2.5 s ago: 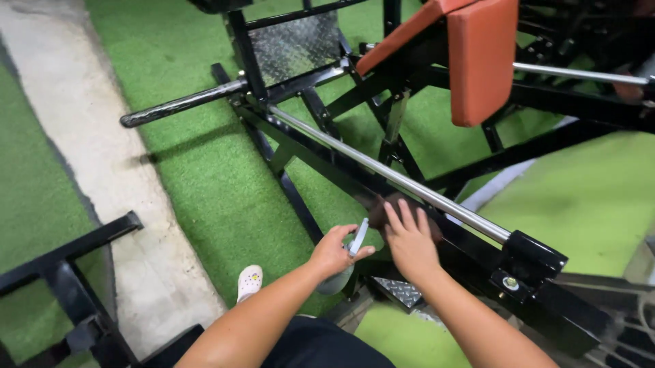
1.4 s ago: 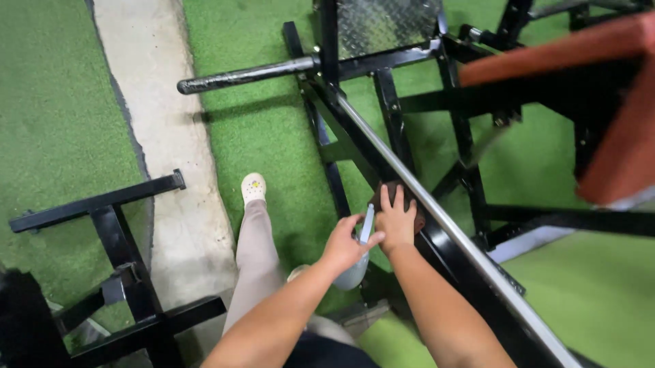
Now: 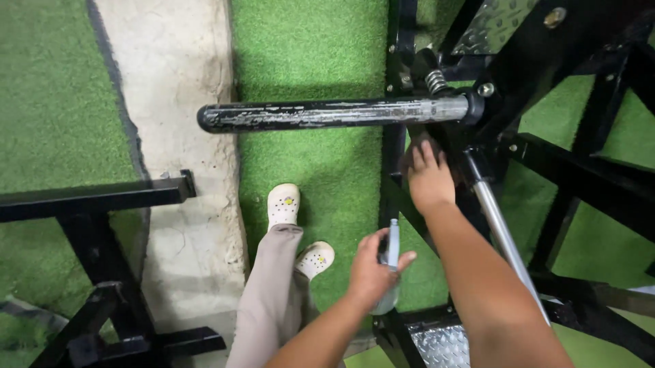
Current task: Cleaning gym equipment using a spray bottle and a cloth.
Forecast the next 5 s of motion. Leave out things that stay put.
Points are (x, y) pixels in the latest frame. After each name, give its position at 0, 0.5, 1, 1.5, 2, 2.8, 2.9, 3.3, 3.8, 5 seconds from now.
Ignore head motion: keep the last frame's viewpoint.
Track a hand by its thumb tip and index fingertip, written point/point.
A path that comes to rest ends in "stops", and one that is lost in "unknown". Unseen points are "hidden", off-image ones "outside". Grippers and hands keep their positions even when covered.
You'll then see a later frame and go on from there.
grey spray bottle: (387, 279) outside outside outside hidden hidden hidden hidden outside hidden
brown cloth: (424, 151) (492, 334) outside hidden outside outside outside outside outside hidden
left hand: (415, 259)/(385, 230) outside/(441, 360) outside unknown
right hand: (412, 181)/(413, 170) (476, 366)/(473, 345) outside unknown

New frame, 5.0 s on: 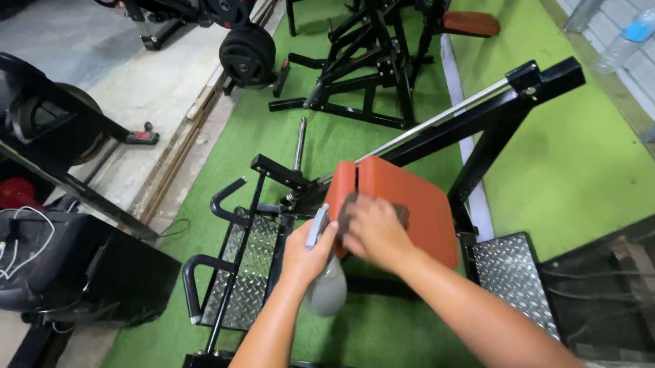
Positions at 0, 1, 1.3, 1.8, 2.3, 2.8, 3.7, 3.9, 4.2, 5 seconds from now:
grey spray bottle: (324, 276) (346, 263) (366, 262) (381, 268) (375, 279) (357, 287) (287, 295) (287, 291) (304, 287) (303, 257)
brown cloth: (368, 215) (382, 190) (351, 185) (432, 189) (422, 173) (402, 220) (362, 251) (360, 255) (350, 218) (343, 169)
left hand: (336, 226)/(331, 226) (367, 216)/(360, 213) (392, 216)/(385, 213) (410, 217)/(398, 212) (400, 228)/(388, 226) (380, 237)/(373, 230) (307, 246)/(311, 238) (305, 242)/(309, 236) (326, 240)/(326, 241) (329, 208)/(323, 216)
right hand: (351, 235)/(356, 222) (396, 204)/(394, 191) (373, 190)/(367, 179) (421, 204)/(427, 197) (426, 188)/(434, 181) (402, 242)/(407, 228) (371, 241)/(371, 233) (369, 238)/(362, 231) (344, 238)/(342, 224) (351, 178)/(351, 175)

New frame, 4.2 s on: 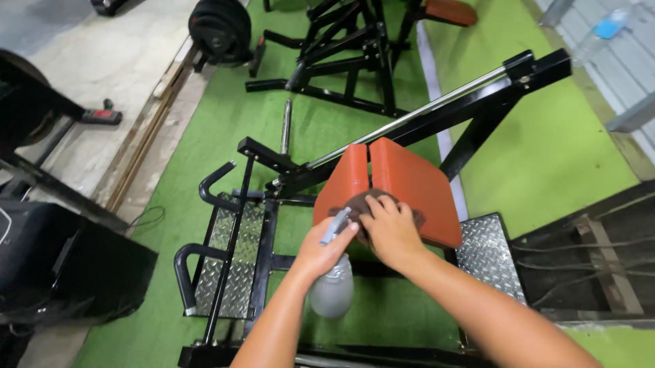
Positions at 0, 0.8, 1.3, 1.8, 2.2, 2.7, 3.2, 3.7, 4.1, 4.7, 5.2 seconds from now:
grey spray bottle: (332, 276) (329, 246) (356, 206) (370, 197) (367, 195) (395, 211) (400, 272) (362, 294) (313, 288) (280, 272) (290, 262)
brown cloth: (375, 205) (356, 156) (350, 146) (364, 141) (400, 146) (445, 188) (452, 203) (362, 165) (347, 186) (333, 185) (343, 163)
left hand: (354, 228)/(349, 229) (355, 195)/(345, 203) (383, 153)/(367, 164) (398, 139)/(382, 151) (398, 138)/(380, 149) (433, 159)/(410, 170) (430, 216)/(413, 221) (366, 235)/(357, 242) (318, 232)/(317, 241) (297, 227)/(297, 234) (307, 225)/(306, 229)
right hand: (369, 225)/(366, 211) (365, 165)/(364, 162) (367, 150)/(366, 142) (382, 143)/(379, 144) (402, 143)/(399, 139) (440, 178)/(435, 182) (449, 196)/(450, 191) (374, 170)/(372, 155) (338, 209)/(341, 207) (321, 205)/(326, 201) (330, 190)/(335, 187)

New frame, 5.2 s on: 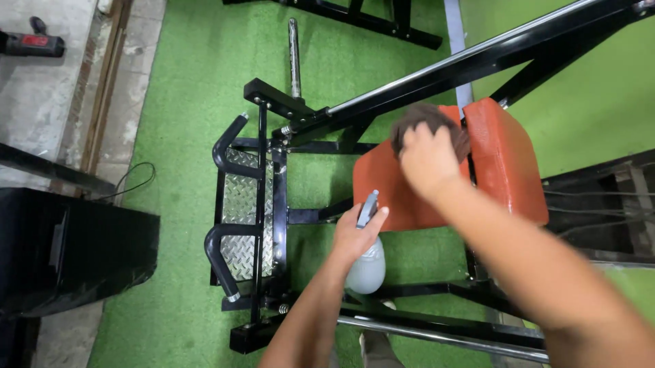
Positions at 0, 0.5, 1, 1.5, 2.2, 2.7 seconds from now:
grey spray bottle: (365, 256) (354, 255) (334, 250) (329, 273) (351, 289) (475, 349)
brown cloth: (428, 129) (429, 102) (358, 195) (367, 163) (426, 178) (551, 304)
left hand: (384, 212)/(376, 213) (367, 219)/(364, 214) (342, 215)/(340, 211) (336, 237)/(334, 232) (368, 250)/(365, 246) (505, 327)/(514, 306)
right hand: (410, 166)/(413, 160) (410, 140)/(411, 136) (348, 214)/(351, 209) (348, 177)/(351, 174) (414, 207)/(419, 207) (570, 323)/(569, 304)

